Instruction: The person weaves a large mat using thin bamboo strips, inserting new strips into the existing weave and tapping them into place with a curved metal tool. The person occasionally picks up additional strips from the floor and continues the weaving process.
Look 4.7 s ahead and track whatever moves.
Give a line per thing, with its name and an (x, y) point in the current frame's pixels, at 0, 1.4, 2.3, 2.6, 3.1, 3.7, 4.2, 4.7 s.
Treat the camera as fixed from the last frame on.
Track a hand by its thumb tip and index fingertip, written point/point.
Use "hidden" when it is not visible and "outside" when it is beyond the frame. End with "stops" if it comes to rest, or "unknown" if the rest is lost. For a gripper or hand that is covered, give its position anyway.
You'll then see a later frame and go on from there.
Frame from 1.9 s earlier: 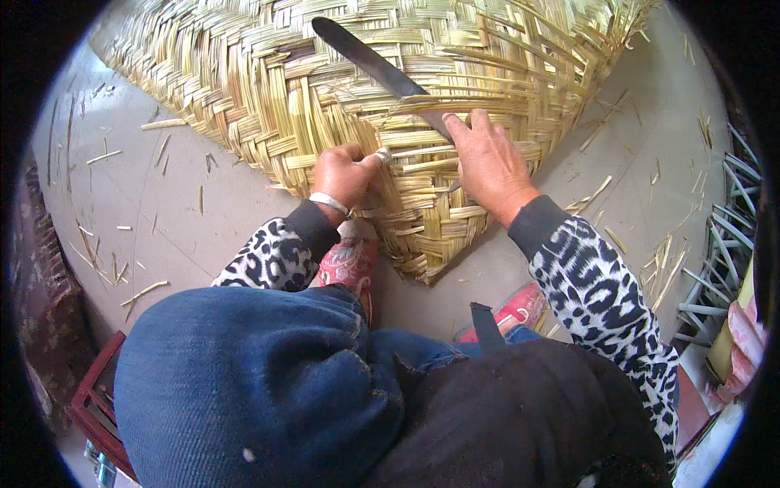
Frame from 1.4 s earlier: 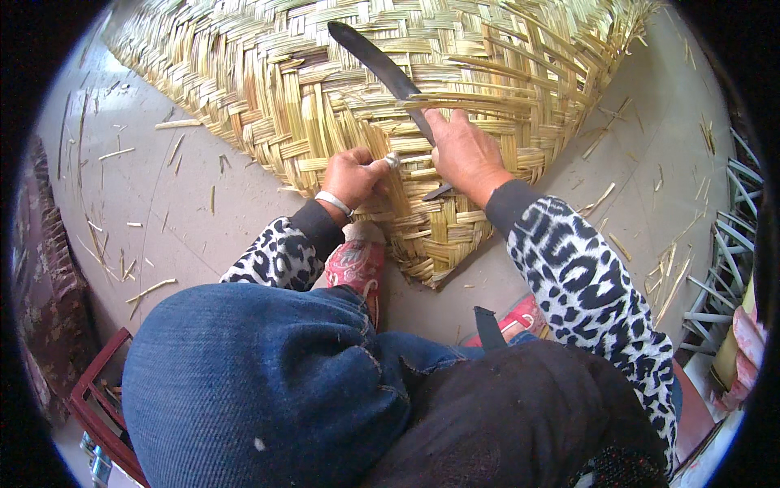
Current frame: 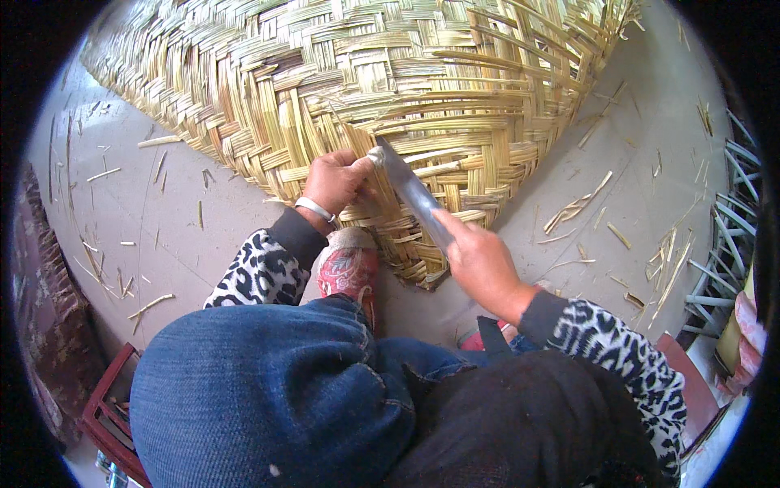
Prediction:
curved dark metal blade tool: (422, 205) (410, 194) (407, 194) (424, 207) (485, 222) (355, 159) (293, 87) (312, 146)
left hand: (370, 159)/(367, 173) (373, 158)/(373, 168) (378, 166)/(351, 173) (378, 165)/(353, 171) (347, 155)/(332, 174) (267, 197)/(264, 199) (214, 93)/(208, 94) (154, 124)/(167, 126)
right hand: (454, 241)/(436, 208) (436, 229)/(417, 194) (432, 225)/(415, 194) (436, 260)/(439, 220) (558, 278)/(534, 244) (421, 148)/(385, 149) (351, 83)/(319, 77) (350, 190)/(335, 156)

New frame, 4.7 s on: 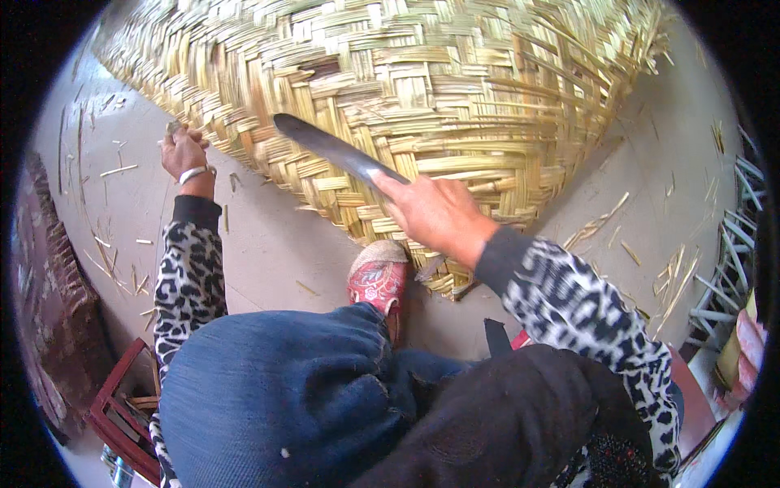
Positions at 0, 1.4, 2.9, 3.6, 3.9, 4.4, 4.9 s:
curved dark metal blade tool: (351, 160) (606, 236) (574, 30) (568, 45) (599, 61) (704, 126) hidden
left hand: (175, 122)/(189, 125) (682, 221)/(663, 213) (726, 134)/(719, 164) (499, 85)/(489, 83) (502, 86)/(499, 86) (456, 42)/(450, 55) (696, 82)/(695, 77)
right hand: (389, 206)/(374, 170) (597, 291)/(610, 264) (566, 76)/(571, 52) (578, 99)/(580, 71) (631, 114)/(619, 81) (722, 173)/(719, 143) unknown

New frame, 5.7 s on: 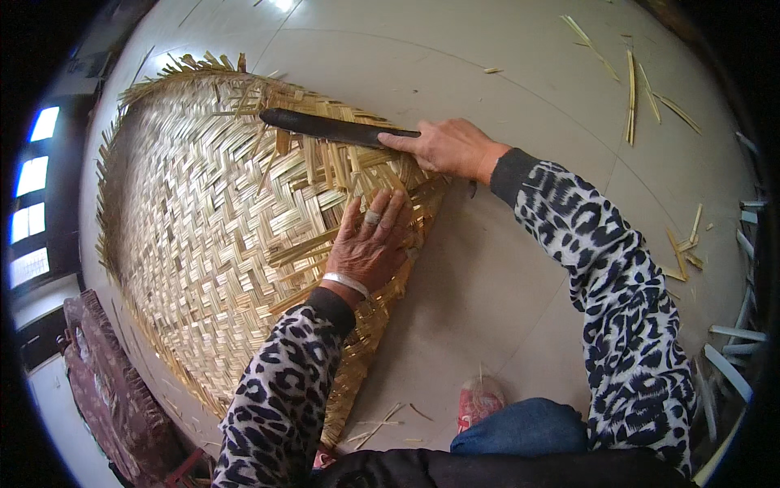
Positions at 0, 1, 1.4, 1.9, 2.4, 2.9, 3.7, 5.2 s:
curved dark metal blade tool: (351, 134) (329, 176) (330, 145) (340, 143) (342, 142) (341, 142) (377, 135) (404, 136)
left hand: (402, 254)/(408, 204) (379, 258)/(384, 222) (375, 238)/(369, 209) (369, 206)/(338, 173) (364, 214)/(342, 184) (366, 234)/(351, 197) (381, 240)/(366, 199) (358, 225)/(350, 196)
right hand: (422, 152)/(382, 138) (394, 171)/(357, 172) (385, 186)/(357, 150) (378, 189)/(365, 149) (383, 195)/(368, 155) (371, 186)/(367, 157) (417, 185)/(406, 149) (403, 188)/(427, 142)

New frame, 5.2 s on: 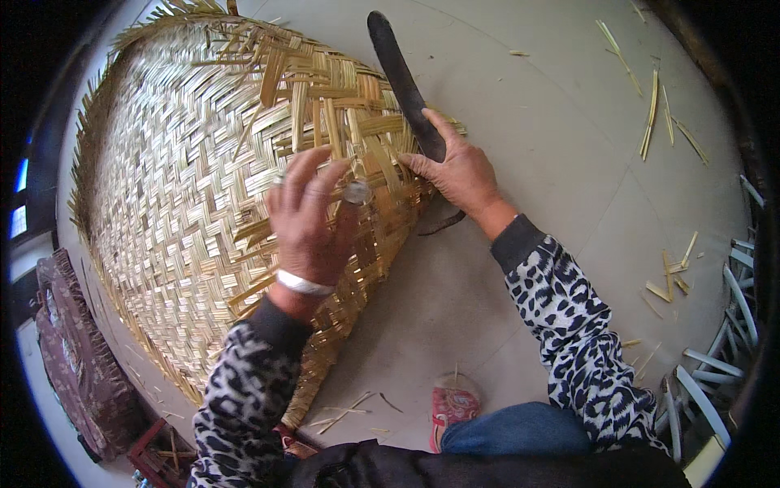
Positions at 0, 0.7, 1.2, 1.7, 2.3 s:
left hand: (345, 197)/(341, 162) (369, 204)/(371, 163) (260, 171)/(267, 177) (318, 164)/(338, 149) (308, 173)/(327, 163)

